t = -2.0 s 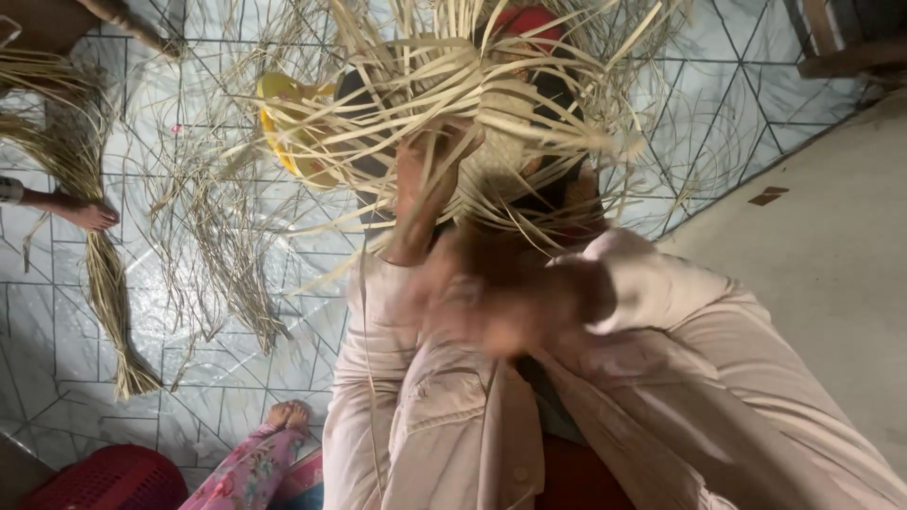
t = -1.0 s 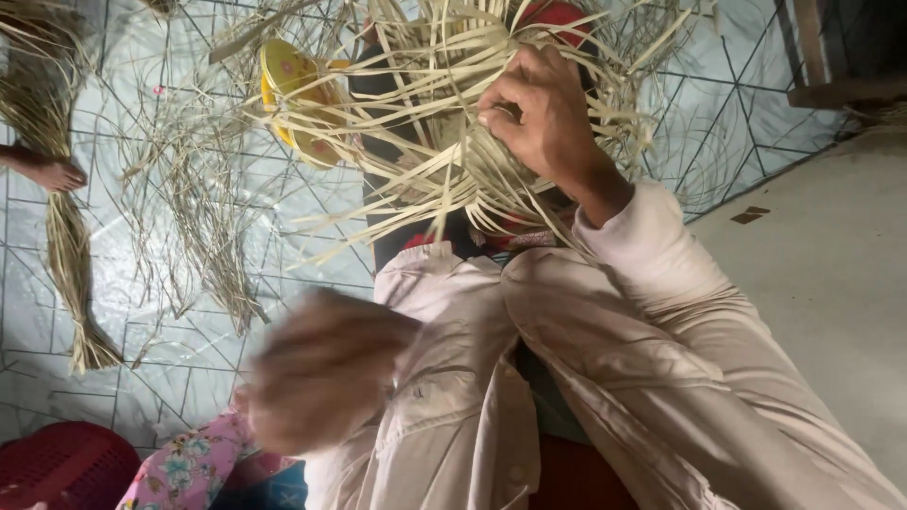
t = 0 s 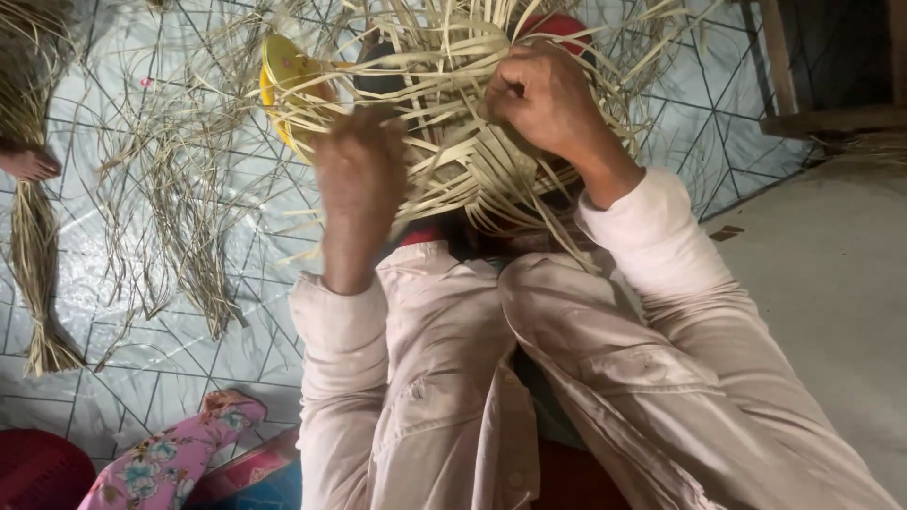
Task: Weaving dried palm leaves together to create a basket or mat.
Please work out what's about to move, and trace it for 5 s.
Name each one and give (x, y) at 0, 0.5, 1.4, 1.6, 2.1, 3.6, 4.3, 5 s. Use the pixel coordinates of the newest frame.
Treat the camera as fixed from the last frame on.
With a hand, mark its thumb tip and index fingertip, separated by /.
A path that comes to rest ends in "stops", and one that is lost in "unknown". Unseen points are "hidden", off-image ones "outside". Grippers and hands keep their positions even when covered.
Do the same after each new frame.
partly woven palm leaf basket: (479, 113) (482, 117) (482, 121) (481, 121) (482, 122) (487, 124) stops
left hand: (391, 126)/(396, 125) (462, 142)/(464, 130) (470, 151)/(466, 137) (469, 148)/(468, 137) (464, 153)/(465, 142) (455, 169)/(463, 155) (477, 154)/(480, 148) (473, 165)/(472, 155)
right hand: (486, 111)/(500, 110) (469, 57)/(477, 59) (484, 146)/(498, 139) (481, 151)/(506, 144) (485, 140)/(516, 147) (487, 169)/(517, 169) (506, 177)/(531, 183) (460, 132)/(472, 121)

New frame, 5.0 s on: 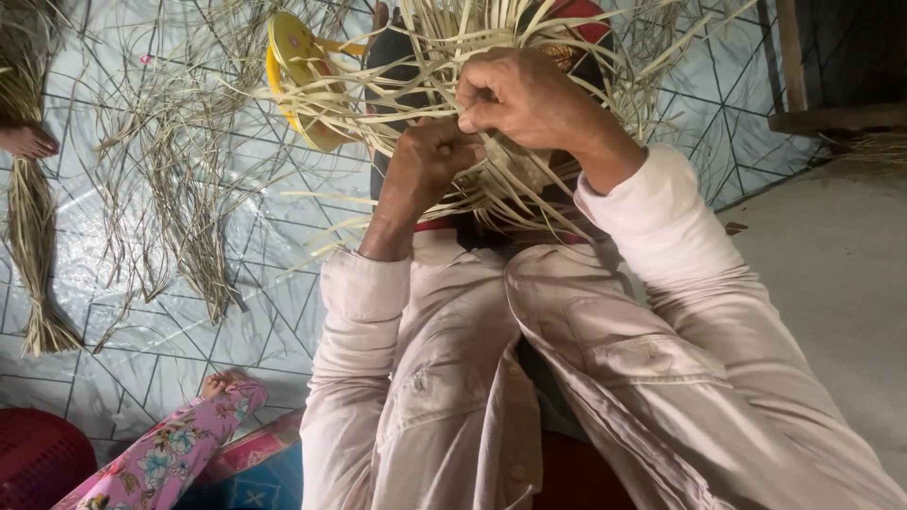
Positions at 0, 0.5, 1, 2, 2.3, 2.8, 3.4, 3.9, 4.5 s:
left hand: (478, 157)/(477, 147) (468, 156)/(468, 152) (471, 159)/(466, 152) (478, 142)/(469, 140) (475, 146)/(467, 143) (479, 140)/(476, 138) (477, 144)/(476, 144) (489, 145)/(483, 147) (494, 148)/(493, 145)
right hand: (466, 124)/(479, 112) (492, 132)/(489, 117) (487, 97)/(475, 94) (470, 109)/(482, 108) (472, 116)/(482, 111) (499, 167)/(505, 172) (536, 135)/(525, 145) (510, 157)/(516, 148) (510, 157)/(526, 160)

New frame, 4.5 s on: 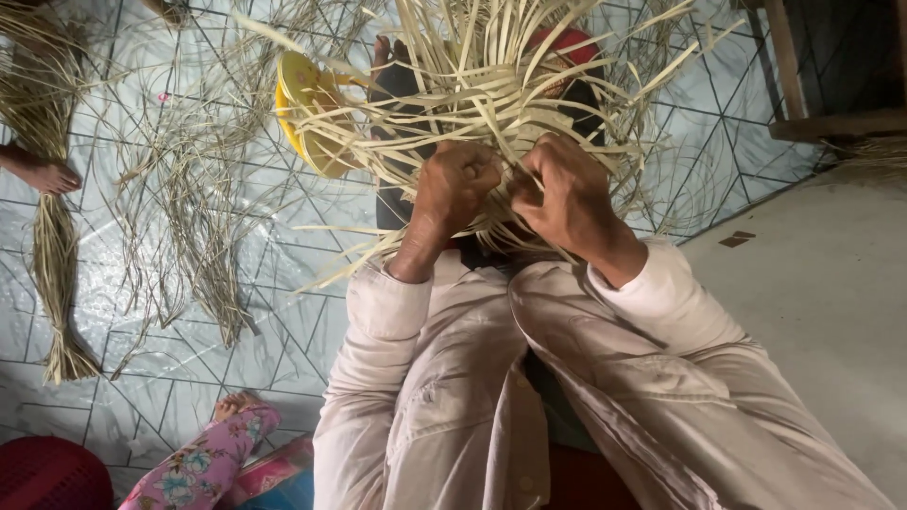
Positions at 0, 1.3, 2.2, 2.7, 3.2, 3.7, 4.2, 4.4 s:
left hand: (496, 167)/(495, 164) (485, 162)/(476, 163) (471, 151)/(480, 158) (495, 165)/(491, 161) (525, 176)/(507, 161) (507, 157)/(500, 170) (508, 177)/(501, 169) (498, 165)/(496, 163)
right hand: (511, 175)/(527, 177) (482, 140)/(488, 125) (496, 145)/(499, 132) (553, 181)/(557, 180) (537, 196)/(548, 189) (526, 173)/(530, 175) (528, 154)/(540, 141) (543, 160)/(547, 155)

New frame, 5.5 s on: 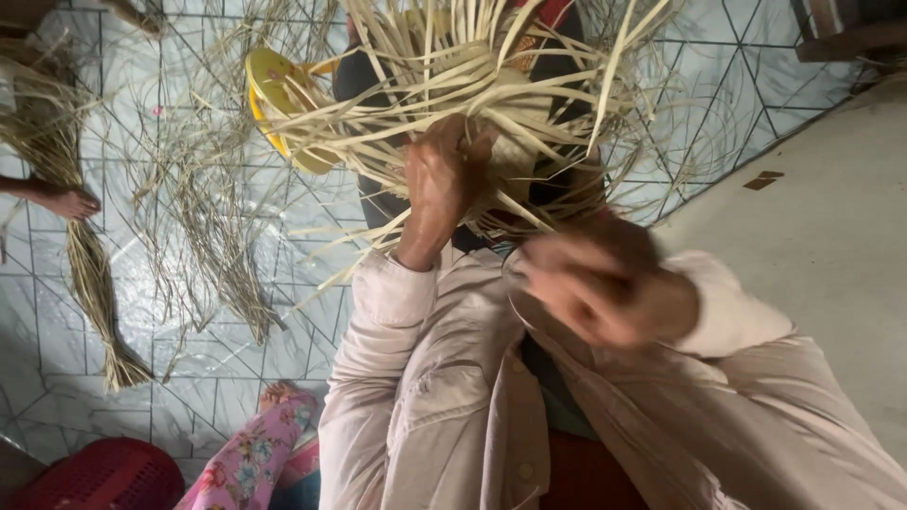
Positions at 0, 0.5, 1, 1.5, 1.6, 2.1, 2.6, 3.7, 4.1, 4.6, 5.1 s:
partly woven palm leaf basket: (496, 113) (485, 113) (482, 112) (490, 113) (490, 114) (485, 108) (487, 108) (486, 113) (489, 112) (484, 119) (469, 120)
left hand: (494, 122)/(472, 148) (335, 25)/(344, 14) (370, 159)/(382, 155) (462, 166)/(469, 158) (465, 166)/(475, 160) (460, 158)/(468, 157) (463, 173)/(460, 170) (453, 149)/(456, 151) (465, 151)/(462, 155) (465, 146)/(451, 157) (469, 155)/(452, 159)
right hand: (546, 275)/(557, 260) (510, 191)/(510, 162) (497, 182)/(497, 157) (488, 182)/(504, 160) (487, 164)/(505, 166) (470, 162)/(496, 174) (472, 176)/(513, 181) (480, 189)/(510, 209) (503, 208)/(526, 223) (612, 193)/(632, 145) (453, 121)/(467, 124)

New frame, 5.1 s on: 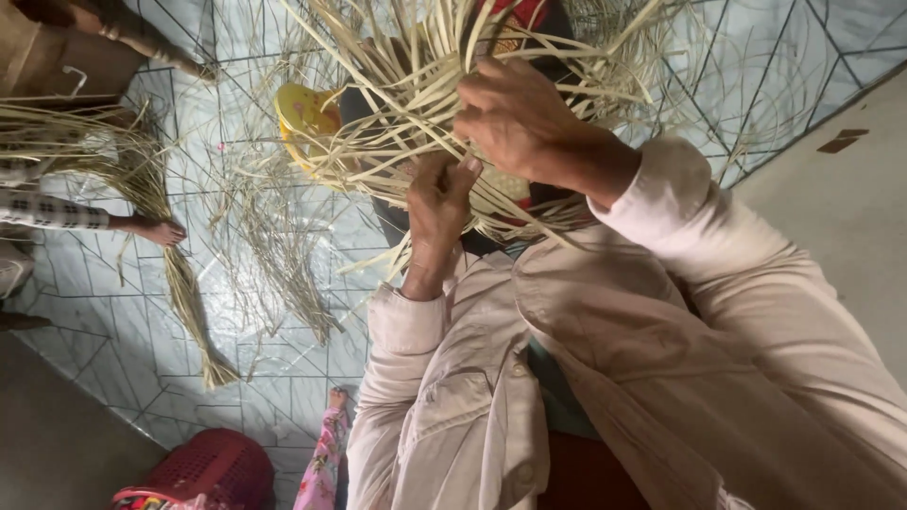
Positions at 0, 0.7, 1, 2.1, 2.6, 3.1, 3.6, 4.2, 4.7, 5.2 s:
left hand: (476, 163)/(463, 169) (468, 156)/(460, 170) (455, 164)/(457, 174) (447, 161)/(439, 152) (457, 171)/(455, 169) (459, 175)/(452, 185) (463, 173)/(451, 191) (453, 174)/(448, 179) (450, 171)/(443, 174) (447, 166)/(454, 158)
right hand: (461, 130)/(476, 131) (447, 154)/(470, 145) (458, 189)/(474, 175) (464, 130)/(474, 127) (465, 100)/(469, 109) (437, 149)/(438, 147) (451, 146)/(448, 142) (415, 139)/(424, 135) (437, 149)/(440, 144) (465, 188)/(476, 183)

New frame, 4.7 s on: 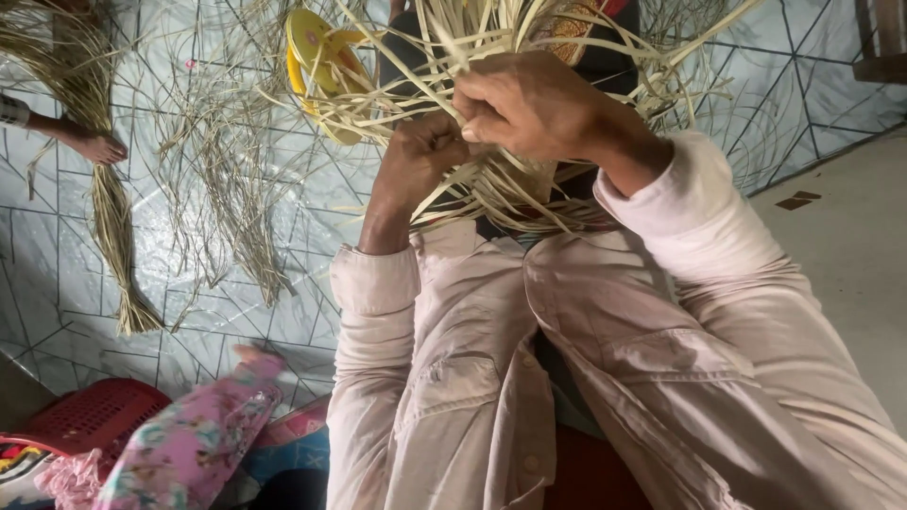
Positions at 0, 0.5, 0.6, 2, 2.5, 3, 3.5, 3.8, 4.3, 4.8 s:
partly woven palm leaf basket: (503, 111) (509, 105) (506, 105) (511, 108) (513, 112) (510, 113) (507, 114) (517, 114) stops
left hand: (478, 151)/(469, 153) (480, 145)/(486, 139) (488, 143)/(489, 142) (502, 155)/(491, 145) (486, 148)/(490, 144) (490, 142)/(495, 131) (486, 125)/(490, 115) (499, 133)/(500, 141) (496, 146)/(493, 159) (501, 141)/(490, 155)
right hand: (474, 124)/(481, 119) (499, 172)/(509, 169) (493, 177)/(510, 174) (473, 98)/(473, 101) (487, 104)/(491, 98) (503, 118)/(496, 101) (484, 110)/(505, 116) (518, 166)/(532, 168) (560, 151)/(569, 151) (526, 172)/(565, 181)

